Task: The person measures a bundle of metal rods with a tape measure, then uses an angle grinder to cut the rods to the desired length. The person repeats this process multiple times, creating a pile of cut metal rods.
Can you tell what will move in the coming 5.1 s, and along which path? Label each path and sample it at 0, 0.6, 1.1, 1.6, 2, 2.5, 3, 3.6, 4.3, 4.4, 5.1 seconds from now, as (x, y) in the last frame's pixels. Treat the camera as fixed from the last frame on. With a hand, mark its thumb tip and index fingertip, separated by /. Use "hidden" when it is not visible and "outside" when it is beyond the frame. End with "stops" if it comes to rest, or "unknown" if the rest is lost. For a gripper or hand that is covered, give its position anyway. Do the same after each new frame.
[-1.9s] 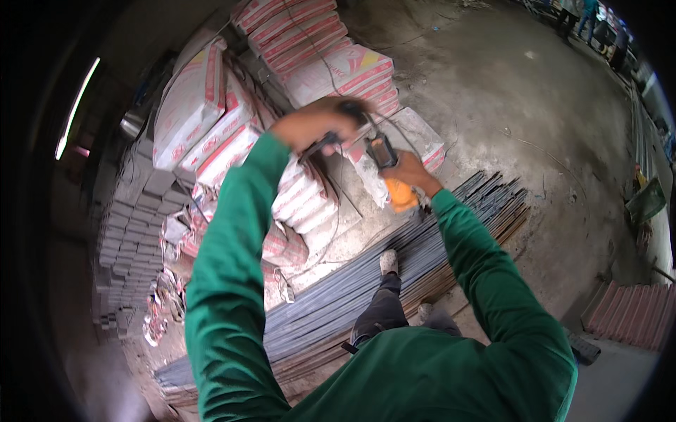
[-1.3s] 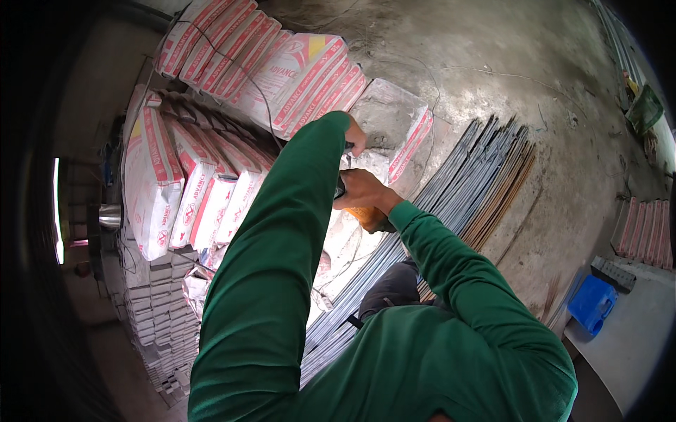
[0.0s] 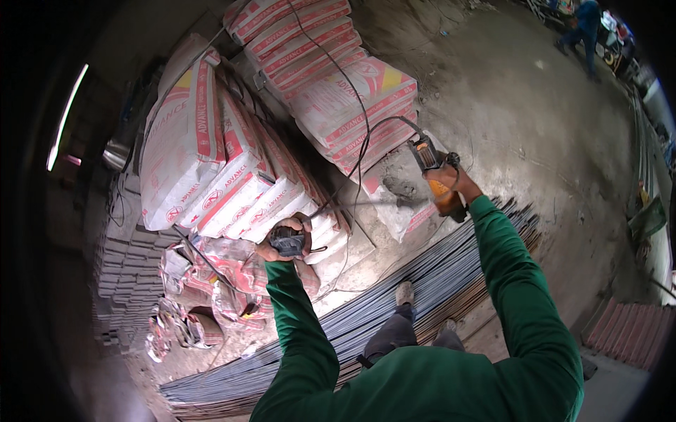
orange and black angle grinder: (439, 179) (449, 100) (486, 160) (538, 287) (498, 367) (504, 391) (479, 352) (497, 348) stops
black tape measure with green blade: (287, 241) (325, 251) (409, 216) (375, 361) (389, 415) (414, 404) (420, 375) (436, 338) (390, 363) (392, 366) (420, 373)
black power cable with plug: (367, 132) (343, 131) (371, 215) stops
left hand: (272, 258)/(298, 226) (319, 267)/(341, 242) (413, 224)/(407, 211) (371, 355)/(367, 344) (391, 413)/(385, 401) (415, 405)/(422, 390) (422, 379)/(427, 363) (446, 336)/(445, 330) (395, 366)/(388, 350) (396, 372)/(388, 354) (423, 383)/(418, 362)
right hand: (425, 176)/(425, 165) (443, 111)/(440, 90) (464, 180)/(454, 153) (524, 313)/(518, 289) (494, 385)/(488, 376) (489, 409)/(478, 400) (466, 362)/(462, 358) (485, 351)/(484, 347) (484, 361)/(483, 355) (485, 362)/(483, 354) (426, 372)/(424, 363)

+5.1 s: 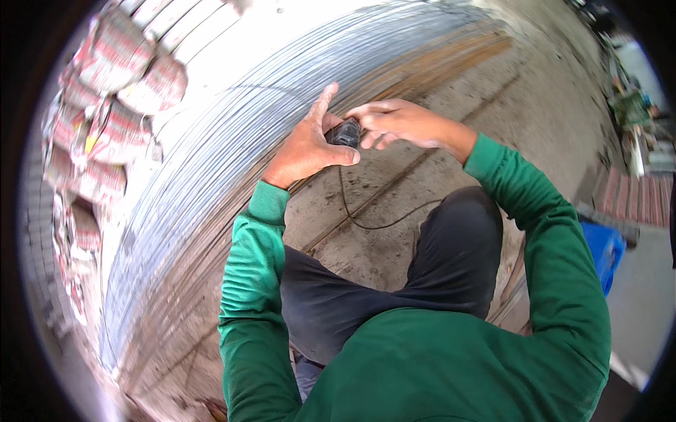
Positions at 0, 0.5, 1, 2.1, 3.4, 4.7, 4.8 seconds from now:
black tape measure with green blade: (345, 133) (279, 183) (295, 216) (332, 205) (333, 212) (271, 243) (266, 244)
left hand: (358, 158)/(332, 89) (276, 202)/(290, 168) (294, 222)/(298, 209) (342, 210)/(340, 195) (343, 218)/(343, 206) (278, 254)/(281, 227) (273, 254)/(275, 224)
right hand: (362, 117)/(354, 119) (496, 78)/(489, 86) (481, 105)/(472, 115) (474, 108)/(473, 115) (467, 114)/(467, 118) (425, 140)/(415, 137) (395, 145)/(384, 140)

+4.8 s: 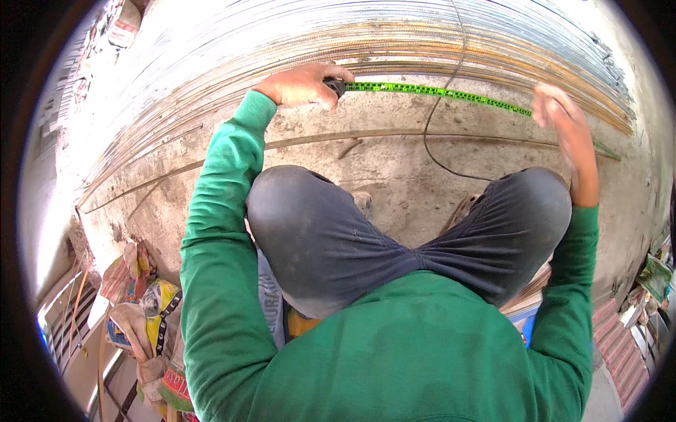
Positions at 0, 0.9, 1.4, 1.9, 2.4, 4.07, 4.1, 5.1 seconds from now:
black tape measure with green blade: (334, 87) (321, 87) (323, 95) (322, 101) (325, 112) (339, 149) (338, 149) (352, 151)
left hand: (330, 106)/(352, 80) (317, 107)/(345, 81) (309, 117)/(342, 90) (318, 123)/(347, 96) (323, 129)/(346, 108) (343, 155)/(353, 144) (342, 156)/(353, 145) (348, 169)/(357, 143)
right hand: (550, 101)/(535, 90) (438, 89)/(419, 83) (446, 95)/(425, 90) (450, 99)/(430, 94) (458, 115)/(448, 110) (420, 137)/(421, 135) stops

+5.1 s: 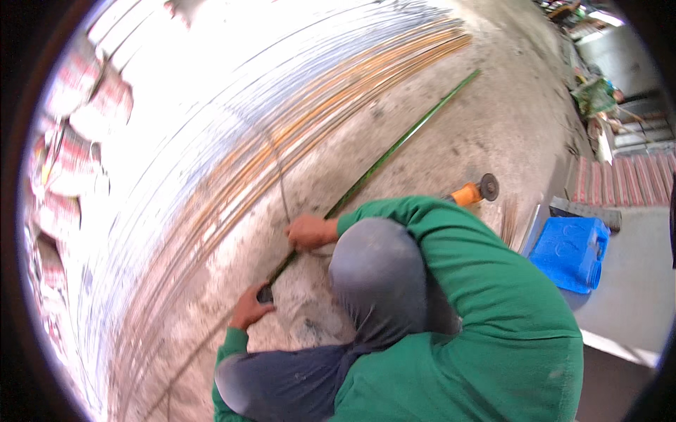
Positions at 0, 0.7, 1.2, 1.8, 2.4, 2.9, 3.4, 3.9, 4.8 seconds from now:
black tape measure with green blade: (265, 295) (273, 294) (285, 286) (301, 268) (325, 259) (353, 227) (380, 210) (378, 199) (448, 265)
long rusty metal rod: (280, 269) (280, 269) (287, 256) (287, 255) (271, 237) (245, 225) (232, 215) (225, 212) (231, 202)
left hand: (274, 310)/(266, 283) (284, 300)/(270, 275) (296, 247)/(294, 246) (299, 245)/(296, 248) (276, 238)/(273, 239) (252, 220)/(249, 227) (240, 205)/(236, 215) (231, 212)/(227, 213) (230, 205)/(229, 206)
right hand: (300, 246)/(299, 243) (302, 246)/(302, 244) (305, 245)/(306, 244) (306, 249)/(305, 246) (337, 246)/(326, 246) (368, 218)/(352, 217) (383, 203)/(375, 200) (363, 204)/(391, 194) (459, 262)/(446, 252)

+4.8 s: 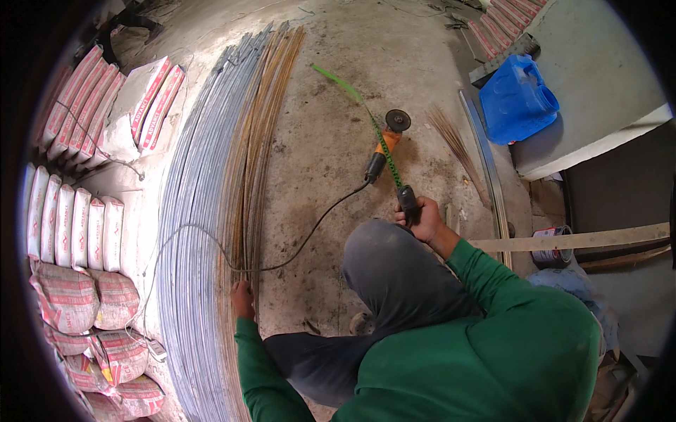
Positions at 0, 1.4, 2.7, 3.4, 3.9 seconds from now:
black tape measure with green blade: (408, 204) (473, 184) (432, 152) (440, 200) hidden
long rusty metal rod: (246, 285) (245, 287) (244, 285) (259, 284) (283, 284)
left hand: (248, 287)/(247, 288) (244, 282)/(245, 290) (244, 281)/(246, 289) (263, 279)/(266, 286) (284, 280)/(288, 285)
right hand: (414, 194)/(398, 196) (487, 177)/(467, 166) (444, 158)/(442, 123) (443, 198)/(446, 174) (421, 262)/(427, 248)

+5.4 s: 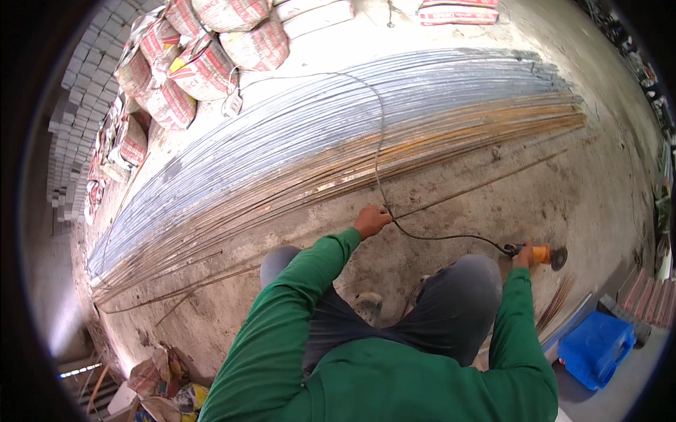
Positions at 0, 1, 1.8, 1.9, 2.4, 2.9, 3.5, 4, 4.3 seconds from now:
orange and black angle grinder: (537, 255) (468, 111) (503, 175) (499, 177) (495, 147) (471, 128) (514, 134) (585, 74) (584, 180)
long rusty metal rod: (377, 224) (391, 245) (399, 260) (396, 263) (395, 263) (419, 254) (440, 239) (417, 236) (433, 226)
left hand: (387, 217)/(379, 223) (400, 241)/(394, 243) (407, 260)/(400, 262) (407, 260)/(399, 264) (410, 257)/(398, 262) (434, 243)/(428, 248) (446, 238)/(441, 239) (432, 229)/(423, 235) (447, 221)/(437, 227)
right hand: (526, 242)/(523, 246) (453, 128)/(460, 125) (484, 179)/(488, 188) (482, 180)/(487, 188) (478, 150)/(489, 153) (468, 127)/(472, 128) (496, 126)/(494, 128) (590, 74)/(571, 62) (579, 206)/(580, 179)

